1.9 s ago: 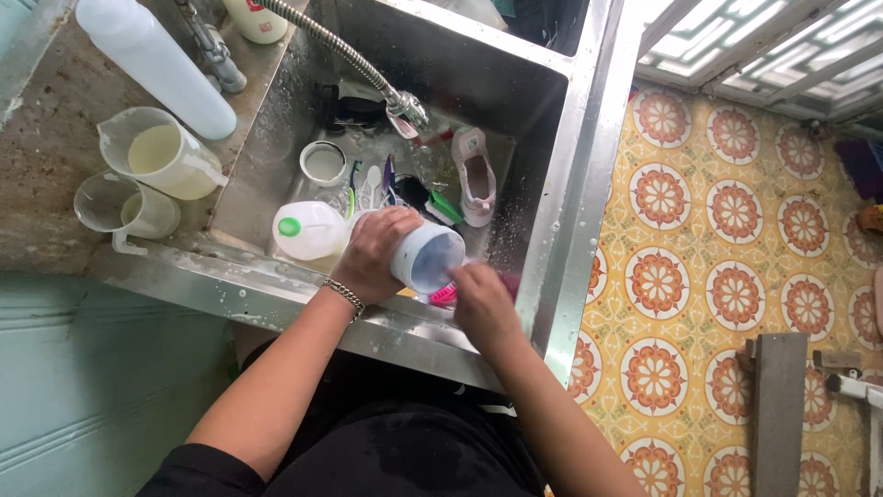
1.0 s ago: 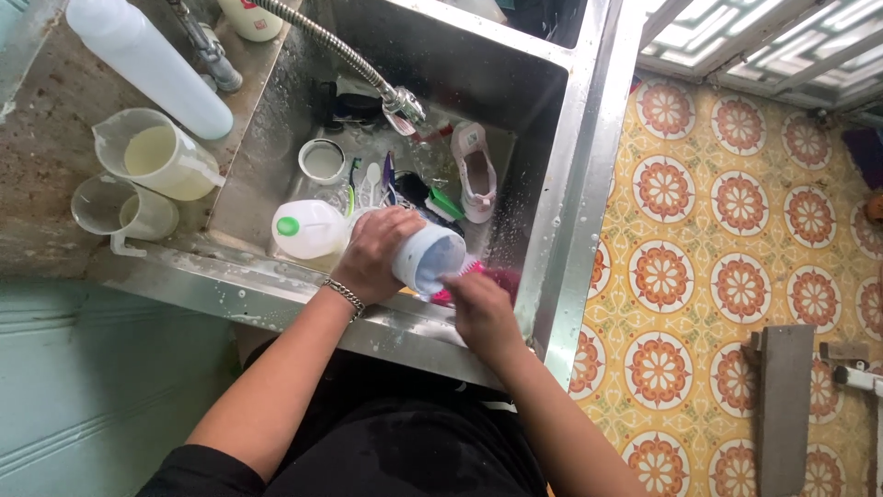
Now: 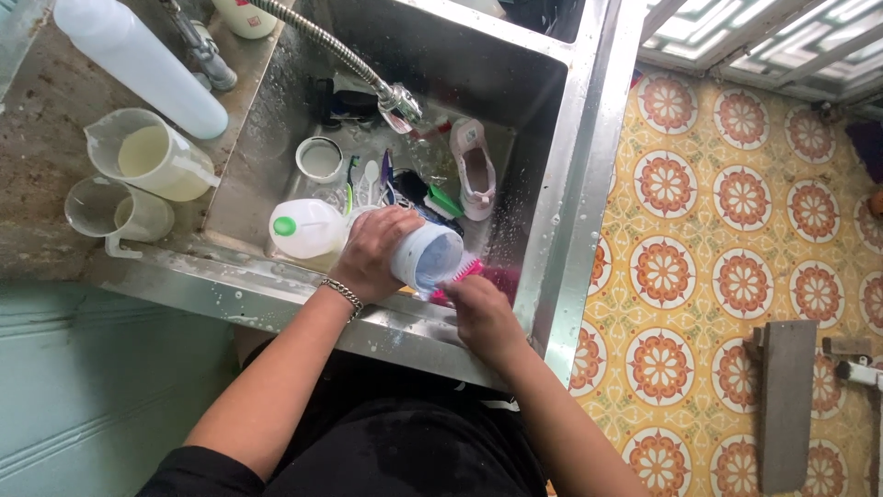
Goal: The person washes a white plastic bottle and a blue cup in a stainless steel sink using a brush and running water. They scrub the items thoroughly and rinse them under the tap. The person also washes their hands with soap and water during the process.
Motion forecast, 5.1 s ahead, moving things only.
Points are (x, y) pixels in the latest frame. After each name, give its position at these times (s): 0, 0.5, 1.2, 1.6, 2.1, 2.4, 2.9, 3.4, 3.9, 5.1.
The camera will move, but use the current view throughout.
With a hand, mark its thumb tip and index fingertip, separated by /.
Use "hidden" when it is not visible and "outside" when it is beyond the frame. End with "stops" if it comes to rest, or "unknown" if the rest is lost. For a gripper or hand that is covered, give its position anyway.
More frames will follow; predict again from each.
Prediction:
light blue plastic cup: (426, 257) (425, 258) (428, 263) (446, 265) (420, 271) stops
light blue toothbrush: (437, 283) (434, 278) (460, 253) (479, 262) (561, 245) (572, 247) (566, 250) (506, 260) (508, 263) (562, 282)
pink and white sneaker: (472, 168) (472, 168) (472, 168) (472, 168) (472, 168) (473, 169) (473, 176) (423, 222) (394, 206) (509, 153)
left hand: (422, 266)/(423, 223) (423, 269)/(426, 223) (428, 277)/(436, 224) (426, 282)/(461, 232) (466, 196)/(453, 189) (470, 194)/(470, 197) (473, 194)/(479, 201) (414, 258)/(408, 237) (386, 227)/(369, 208) (512, 201)/(477, 178)
right hand: (457, 291)/(444, 286) (450, 279)/(435, 276) (471, 274)/(458, 266) (495, 269)/(486, 266) (590, 284)/(576, 268) (588, 295)/(577, 276) (570, 300)/(572, 269) (530, 297)/(530, 273) (528, 299)/(530, 274) (575, 321)/(575, 300)

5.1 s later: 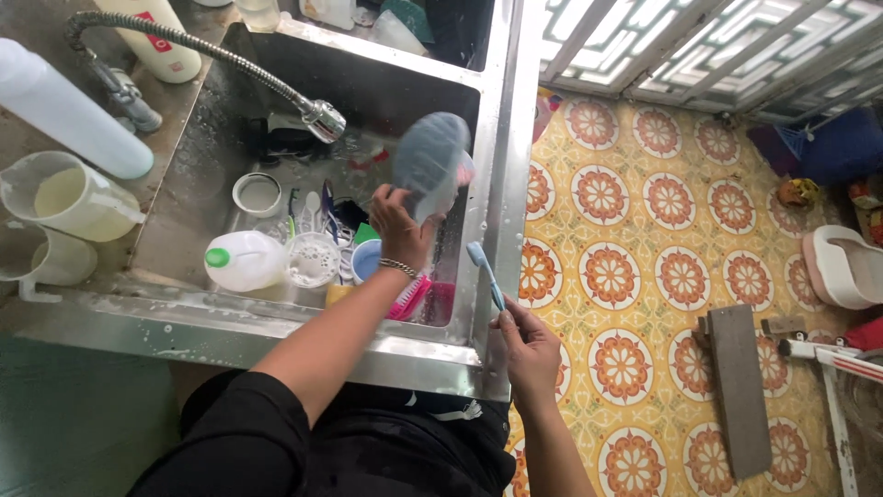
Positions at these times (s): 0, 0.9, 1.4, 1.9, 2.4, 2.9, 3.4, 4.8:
light blue plastic cup: (367, 261) (367, 261) (367, 261) (367, 261) (367, 261) (367, 261) (367, 261) (469, 68)
light blue toothbrush: (490, 280) (445, 264) (452, 276) (433, 305) (486, 280) (457, 232) (465, 222) (418, 206)
pink and white sneaker: (430, 168) (379, 224) (391, 229) (387, 223) (390, 233) (396, 250) (370, 225) (319, 172)
left hand: (441, 213)/(406, 195) (376, 233)/(372, 220) (383, 237)/(376, 219) (383, 244)/(364, 209) (373, 233)/(383, 216) (366, 246)/(390, 243) (347, 219)/(373, 224) (242, 298)/(230, 295)
right hand: (504, 314)/(504, 296) (452, 276)/(447, 275) (457, 294)/(457, 298) (444, 317)/(442, 314) (497, 296)/(491, 291) (473, 246)/(475, 239) (467, 245)/(463, 229) (459, 92)/(504, 45)

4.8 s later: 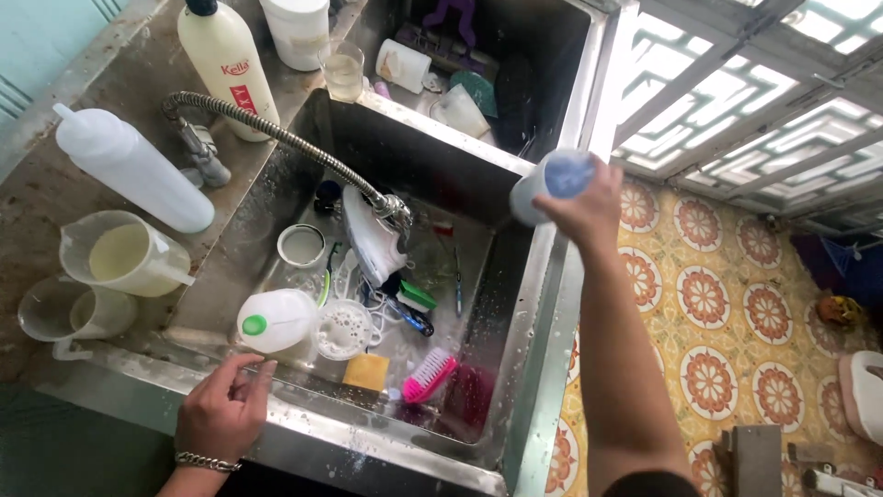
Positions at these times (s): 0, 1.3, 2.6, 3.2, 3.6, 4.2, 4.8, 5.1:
light blue plastic cup: (552, 186) (566, 157) stops
white shoelace: (377, 306) (377, 306) (337, 309) (361, 296) (378, 313) (330, 309) (416, 312) (402, 305)
left hand: (271, 373)/(259, 367) (274, 359)/(264, 363) (271, 357)/(266, 356) (394, 364)/(346, 298) (342, 294)/(351, 294) (319, 322)/(333, 316) (384, 284)/(404, 292) (379, 268)/(433, 254)
right hand: (533, 200)/(586, 160) (383, 323)/(379, 303) (345, 330)/(340, 331) (352, 310)/(344, 302) (420, 320)/(409, 302) (322, 319)/(331, 296) (455, 254)/(437, 283) (405, 311)/(427, 295)

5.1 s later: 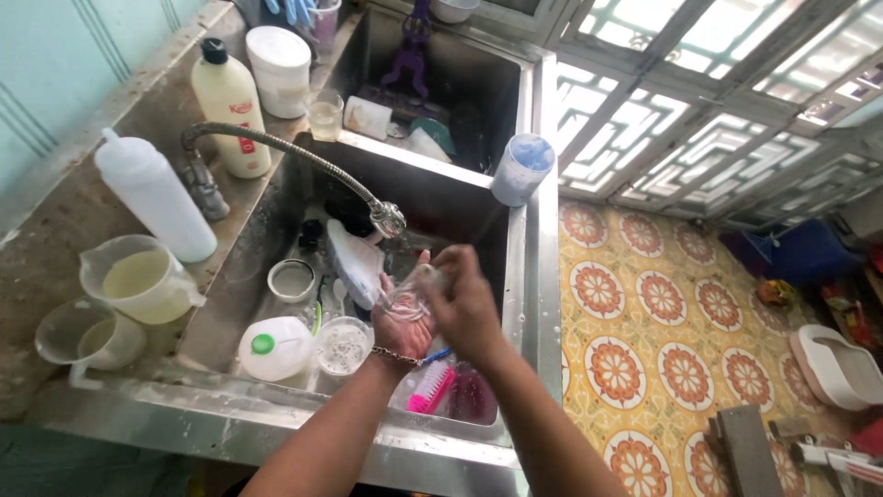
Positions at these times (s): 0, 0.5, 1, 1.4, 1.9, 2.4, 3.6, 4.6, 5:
white shoelace: (408, 295) (426, 299) (429, 305) (416, 304) (421, 308) (425, 313) hidden (455, 336) (453, 311)
left hand: (381, 271)/(426, 255) (405, 278)/(438, 267) (401, 275)/(441, 270) (409, 278)/(436, 263) (407, 269)/(445, 268) (408, 281)/(421, 264) (396, 275)/(417, 258) (372, 263)/(348, 238) (261, 176)/(191, 159)
right hand: (418, 287)/(436, 270) (425, 307)/(440, 267) (402, 326)/(404, 283) (390, 326)/(397, 281) (406, 306)/(423, 257) (421, 303)/(418, 266) (405, 315)/(406, 270) (482, 287)/(470, 324) (479, 266)/(467, 297)

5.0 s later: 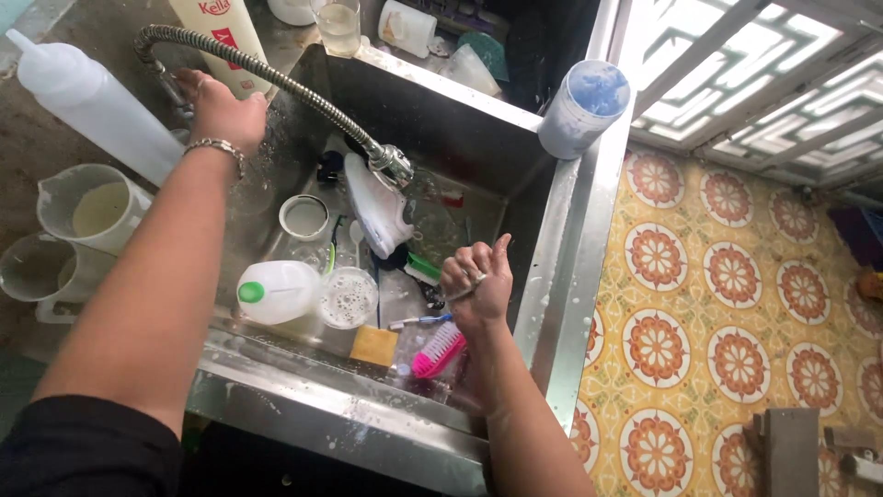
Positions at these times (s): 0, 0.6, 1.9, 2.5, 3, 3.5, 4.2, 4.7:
white shoelace: (466, 284) (453, 264) (411, 244) (428, 229) (422, 248) (420, 247) (417, 245) (424, 229)
chrome faucet spray head on flexible hose: (392, 166) (390, 192) (380, 201) stops
left hand: (259, 99)/(178, 74) (342, 161)/(394, 163) (415, 238)/(423, 241) (421, 217)/(440, 210) (425, 230)/(421, 237) (417, 229)/(363, 205) (408, 219)/(426, 212) (421, 202)/(439, 219)
right hand: (505, 235)/(484, 271) (469, 238)/(452, 239) (421, 221)/(411, 246) (420, 243)/(446, 180) (442, 216)/(435, 208) (423, 224)/(421, 208) (425, 231)/(416, 224) (444, 212)/(441, 190)

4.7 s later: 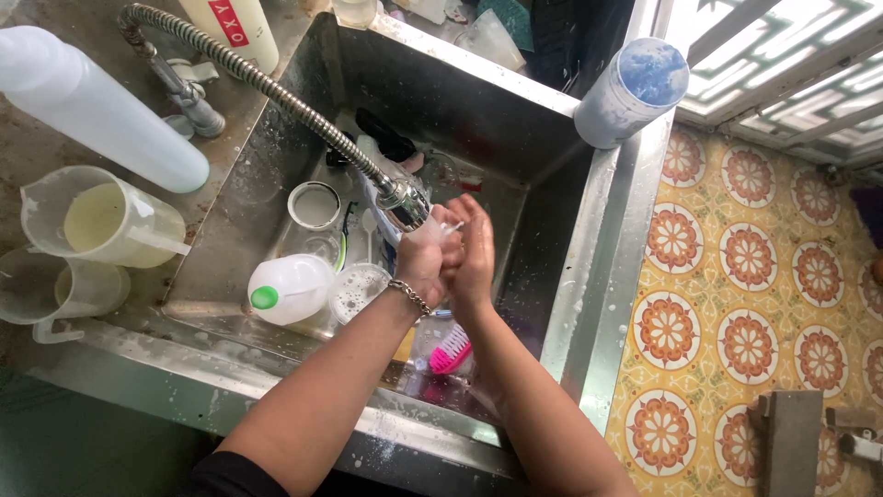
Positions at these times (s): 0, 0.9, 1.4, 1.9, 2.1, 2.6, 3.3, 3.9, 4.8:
white shoelace: (446, 232) (414, 227) (587, 227) (747, 280) (591, 217) hidden hidden hidden hidden
dirty off-white shoelace: hidden hidden hidden hidden hidden hidden hidden (450, 329) (451, 359)
left hand: (442, 202)/(462, 221) (391, 237)/(399, 235) (416, 249)/(413, 216) (420, 250)/(426, 228) (414, 245)/(422, 226) (420, 221)/(424, 217) (335, 197)/(339, 195) (397, 229)/(399, 229) (450, 262)/(498, 250)
right hand: (471, 219)/(466, 191) (444, 223)/(436, 230) (652, 233)/(612, 239) (771, 272)/(767, 262) (631, 233)/(637, 231) (629, 255)/(629, 243) (359, 258)/(352, 259) (486, 305)/(447, 302) (455, 336)/(452, 284)

